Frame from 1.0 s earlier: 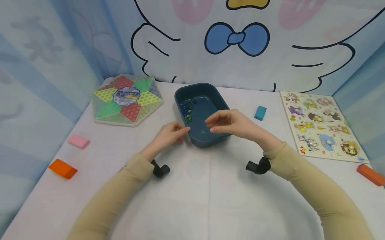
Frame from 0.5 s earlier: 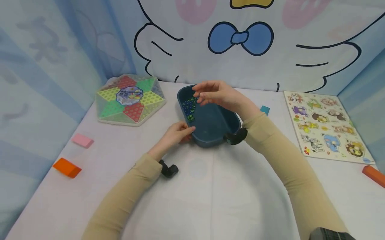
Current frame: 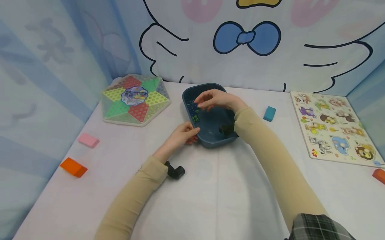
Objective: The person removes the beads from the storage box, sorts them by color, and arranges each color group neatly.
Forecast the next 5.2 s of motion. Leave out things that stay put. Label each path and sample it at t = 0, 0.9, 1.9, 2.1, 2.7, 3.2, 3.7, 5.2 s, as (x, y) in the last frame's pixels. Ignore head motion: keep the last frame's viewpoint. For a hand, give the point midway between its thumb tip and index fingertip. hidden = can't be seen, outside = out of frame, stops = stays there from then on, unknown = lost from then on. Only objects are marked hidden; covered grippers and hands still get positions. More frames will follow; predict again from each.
green glass bead: hidden hidden (198, 116) (199, 110) (217, 127) (209, 164) (201, 170) (200, 173)
left hand: (198, 131) (195, 118) stops
right hand: (198, 105) (199, 119) (199, 116) (201, 110) (218, 128) (210, 164) (202, 171) (210, 149)

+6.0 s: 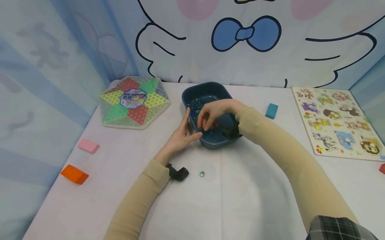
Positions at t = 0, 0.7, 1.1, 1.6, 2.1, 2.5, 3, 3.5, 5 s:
green glass bead: hidden hidden hidden (203, 124) (210, 137) (216, 164) (210, 176) stops
right hand: (203, 129) (203, 134) (203, 134) (204, 124) (212, 137) (219, 164) (212, 176) (210, 175) (210, 131)

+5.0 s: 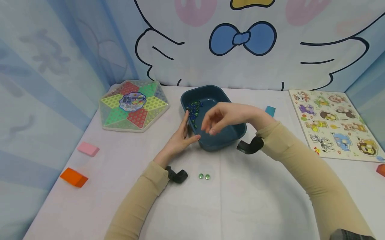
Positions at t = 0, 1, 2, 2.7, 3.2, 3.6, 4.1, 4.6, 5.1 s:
green glass bead: hidden hidden hidden (202, 120) (208, 132) (216, 148) (220, 176) (217, 177) (215, 177)
right hand: (208, 132) (197, 125) (199, 125) (201, 121) (209, 133) (217, 149) (221, 176) (217, 178) (216, 178)

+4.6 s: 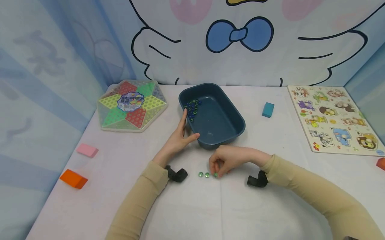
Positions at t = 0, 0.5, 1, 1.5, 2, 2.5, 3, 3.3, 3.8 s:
right hand: (216, 176) (215, 176) (214, 175) (216, 174) (218, 166) (208, 128) (196, 112) (193, 118) (193, 119)

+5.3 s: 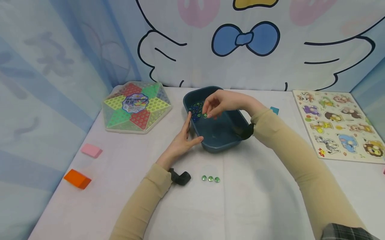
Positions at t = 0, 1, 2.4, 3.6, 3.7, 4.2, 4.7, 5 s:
green glass bead: (205, 115) (229, 169) (221, 179) stops
right hand: (206, 116) (230, 170) (224, 178) (230, 175) (229, 172) (209, 126) (201, 107) (202, 113)

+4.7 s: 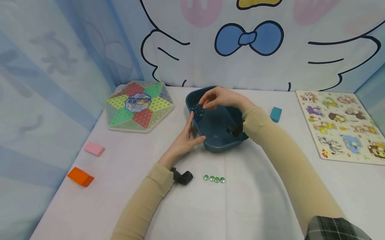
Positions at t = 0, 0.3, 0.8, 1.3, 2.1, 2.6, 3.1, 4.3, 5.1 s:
green glass bead: hidden hidden hidden hidden (208, 101) (222, 128) (232, 167) (230, 180) (231, 180)
right hand: (203, 107) (204, 113) (203, 114) (203, 115) (210, 101) (224, 128) (234, 167) (231, 180) (236, 175)

